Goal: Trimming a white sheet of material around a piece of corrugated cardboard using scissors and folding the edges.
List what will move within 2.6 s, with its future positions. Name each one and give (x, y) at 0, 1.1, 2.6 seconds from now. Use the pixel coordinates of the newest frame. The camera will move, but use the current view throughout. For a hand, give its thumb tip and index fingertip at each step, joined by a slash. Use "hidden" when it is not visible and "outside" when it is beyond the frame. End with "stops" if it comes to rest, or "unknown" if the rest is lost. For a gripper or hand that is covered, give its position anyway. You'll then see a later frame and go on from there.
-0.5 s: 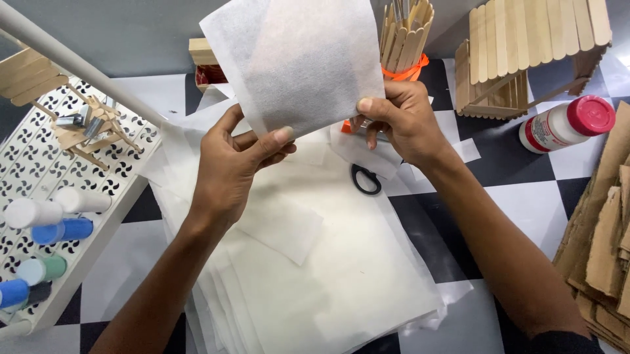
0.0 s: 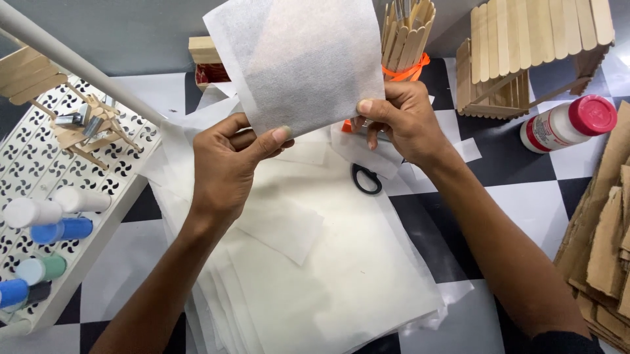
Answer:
white translucent square sheet: (301, 57) (302, 69) (299, 83)
left hand: (285, 131)/(281, 118) (298, 145)/(285, 132) (309, 143)/(303, 125)
right hand: (360, 105)/(356, 116) (344, 123)/(345, 119) (332, 129)/(335, 109)

